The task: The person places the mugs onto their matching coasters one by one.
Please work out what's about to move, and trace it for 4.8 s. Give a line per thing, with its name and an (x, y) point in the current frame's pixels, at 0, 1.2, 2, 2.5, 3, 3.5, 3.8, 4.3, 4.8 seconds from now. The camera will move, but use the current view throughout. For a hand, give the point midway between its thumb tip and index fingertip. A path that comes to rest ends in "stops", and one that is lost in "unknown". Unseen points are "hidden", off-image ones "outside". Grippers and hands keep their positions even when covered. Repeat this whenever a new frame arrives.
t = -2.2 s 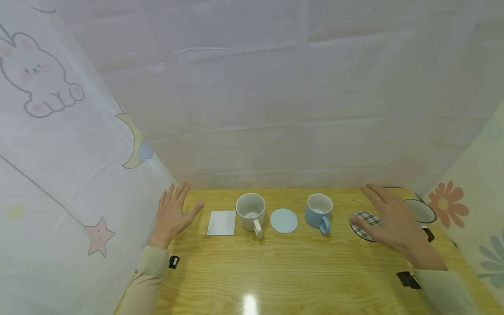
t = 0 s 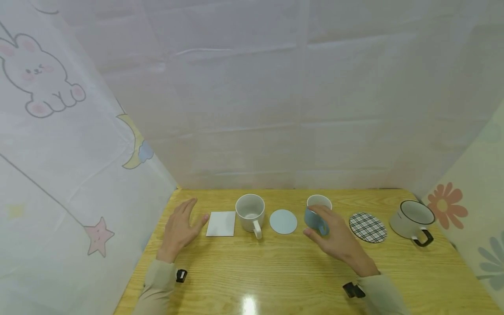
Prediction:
left hand: (207, 208) (213, 216) (215, 221) (218, 222) stops
right hand: (312, 220) (297, 225) (286, 228) (281, 229) (276, 233) (273, 234) (271, 234) (267, 234) (262, 235)

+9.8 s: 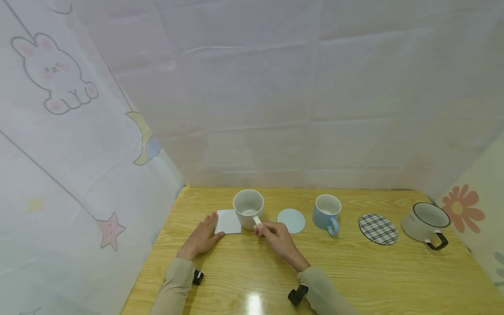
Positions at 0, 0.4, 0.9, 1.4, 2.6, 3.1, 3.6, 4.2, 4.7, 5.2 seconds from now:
plain white mug: (249, 209) (248, 207) (247, 206) (243, 206) (237, 205) (235, 206) (232, 207) (228, 208) stops
right hand: (261, 231) (260, 229) (260, 227) (256, 226) (249, 225) (248, 225) (245, 226) (242, 225) stops

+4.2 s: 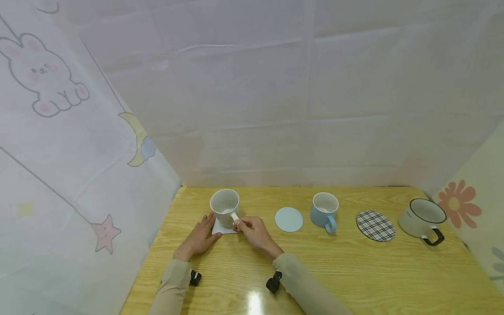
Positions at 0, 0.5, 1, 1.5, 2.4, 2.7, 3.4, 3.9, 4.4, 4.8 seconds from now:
left hand: (222, 225) (222, 225) (222, 225) (223, 225) (222, 225) (223, 224) (219, 221) (212, 217) (209, 213) (209, 209)
right hand: (239, 225) (238, 226) (237, 225) (234, 226) (234, 228) (234, 227) (237, 226) (246, 223) (255, 219) (260, 216)

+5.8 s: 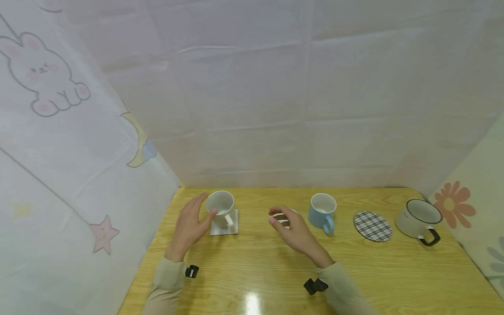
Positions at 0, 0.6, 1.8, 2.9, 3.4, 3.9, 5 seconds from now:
left hand: (216, 203) (223, 202) (240, 202) (254, 201) (260, 201) (266, 202) (278, 209)
right hand: (273, 216) (284, 215) (302, 212) (318, 215) (324, 215) (330, 215) (341, 218)

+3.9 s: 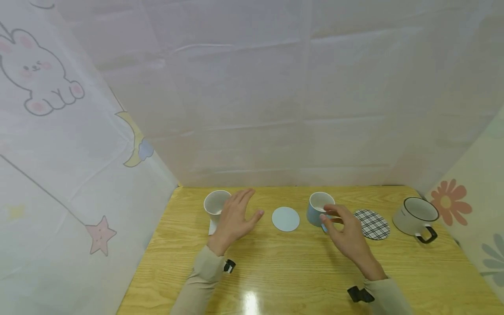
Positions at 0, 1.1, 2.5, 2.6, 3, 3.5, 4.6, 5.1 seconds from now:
left hand: (265, 202) (277, 208) (282, 214) (282, 213) (283, 214) (285, 216) stops
right hand: (329, 214) (340, 217) (336, 221) (336, 221) (335, 221) (333, 222) stops

